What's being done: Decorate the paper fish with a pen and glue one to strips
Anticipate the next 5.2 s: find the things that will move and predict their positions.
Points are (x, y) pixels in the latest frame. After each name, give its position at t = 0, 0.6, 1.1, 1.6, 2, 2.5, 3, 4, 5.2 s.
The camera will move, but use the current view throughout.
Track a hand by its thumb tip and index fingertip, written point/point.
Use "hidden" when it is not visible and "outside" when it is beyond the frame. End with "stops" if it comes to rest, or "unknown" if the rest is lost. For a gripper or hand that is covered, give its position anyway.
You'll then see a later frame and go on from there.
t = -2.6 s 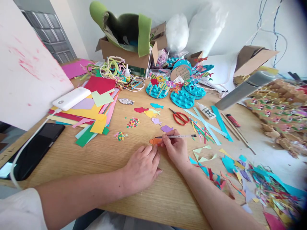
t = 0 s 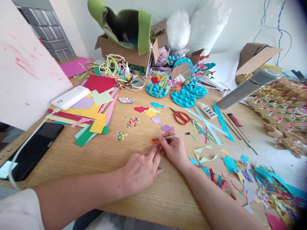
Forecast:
white pen with black tip: (171, 137) (171, 137) (171, 137) (171, 137) (171, 137) (172, 137) (171, 137) (196, 145) (231, 140)
orange paper fish: (155, 142) (155, 142) (155, 142) (155, 142) (155, 142) (155, 142) (155, 142) (155, 142) (150, 124)
left hand: (160, 169)/(157, 155) (160, 170)/(157, 155) (160, 170)/(157, 155) (160, 170)/(157, 156) (160, 170)/(157, 155) (159, 170)/(156, 156) (160, 170)/(157, 155) (160, 167)/(158, 153) (155, 143)/(151, 135)
right hand: (158, 136)/(161, 139) (158, 137)/(162, 140) (158, 137)/(162, 139) (158, 137)/(162, 140) (157, 136)/(161, 140) (157, 137)/(161, 140) (158, 136)/(161, 139) (182, 133)/(180, 133) (224, 125)/(218, 123)

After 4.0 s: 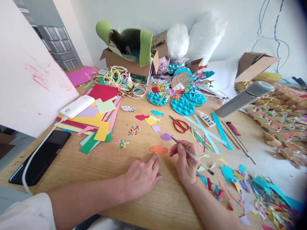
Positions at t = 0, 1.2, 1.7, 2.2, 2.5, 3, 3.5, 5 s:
white pen with black tip: (192, 156) (224, 152) (174, 148) (174, 155) (173, 155) (171, 157) stops
orange paper fish: (158, 150) (150, 133) stops
dark purple paper fish: (166, 137) (166, 137) (165, 137) (162, 150) (161, 148) (159, 149) (157, 149) (156, 150)
left hand: (159, 176)/(158, 161) (154, 152)/(151, 143) (165, 168)/(159, 162) (160, 159)/(162, 154) (166, 168)/(167, 154) (161, 162)/(163, 155) (159, 160)/(155, 158) (158, 162)/(157, 158)
right hand: (180, 144)/(178, 143) (218, 138)/(212, 136) (173, 145)/(166, 141) (170, 150)/(165, 150) (169, 150)/(165, 151) (169, 153)/(163, 153) (168, 153)/(162, 153) (166, 152)/(162, 153)

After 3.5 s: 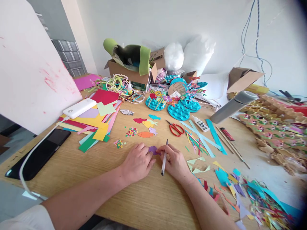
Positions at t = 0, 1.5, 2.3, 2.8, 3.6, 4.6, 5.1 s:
white pen with black tip: (165, 158) (164, 158) (165, 158) (165, 158) (174, 154) (177, 149) (175, 149)
left hand: (155, 159)/(151, 159) (154, 162)/(153, 159) (155, 162)/(155, 157) (155, 164)/(157, 157) (156, 163)/(157, 153) (155, 166)/(156, 155) (155, 166)/(155, 157)
right hand: (163, 153)/(158, 153) (162, 152)/(158, 153) (163, 153)/(158, 153) (163, 154)/(158, 153) (168, 146)/(166, 144) (166, 145)/(161, 144) (163, 145)/(161, 146)

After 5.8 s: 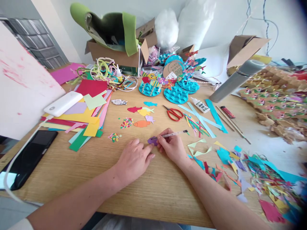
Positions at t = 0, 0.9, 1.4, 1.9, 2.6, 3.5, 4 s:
left hand: (153, 155)/(152, 149) (152, 155)/(153, 148) (151, 154)/(151, 146) (151, 153)/(151, 145) (149, 151)/(148, 144) stops

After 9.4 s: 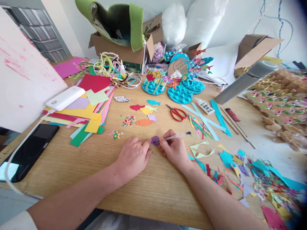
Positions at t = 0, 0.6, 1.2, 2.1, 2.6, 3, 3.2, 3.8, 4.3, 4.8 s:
white pen with black tip: (173, 137) (175, 138) (185, 139) (172, 135) stops
left hand: (149, 150)/(151, 143) (150, 150)/(151, 143) (146, 142)/(148, 138) (154, 156)/(155, 147) stops
right hand: (159, 139)/(163, 142) (161, 138)/(165, 142) (168, 135)/(171, 139) (159, 136)/(162, 138) stops

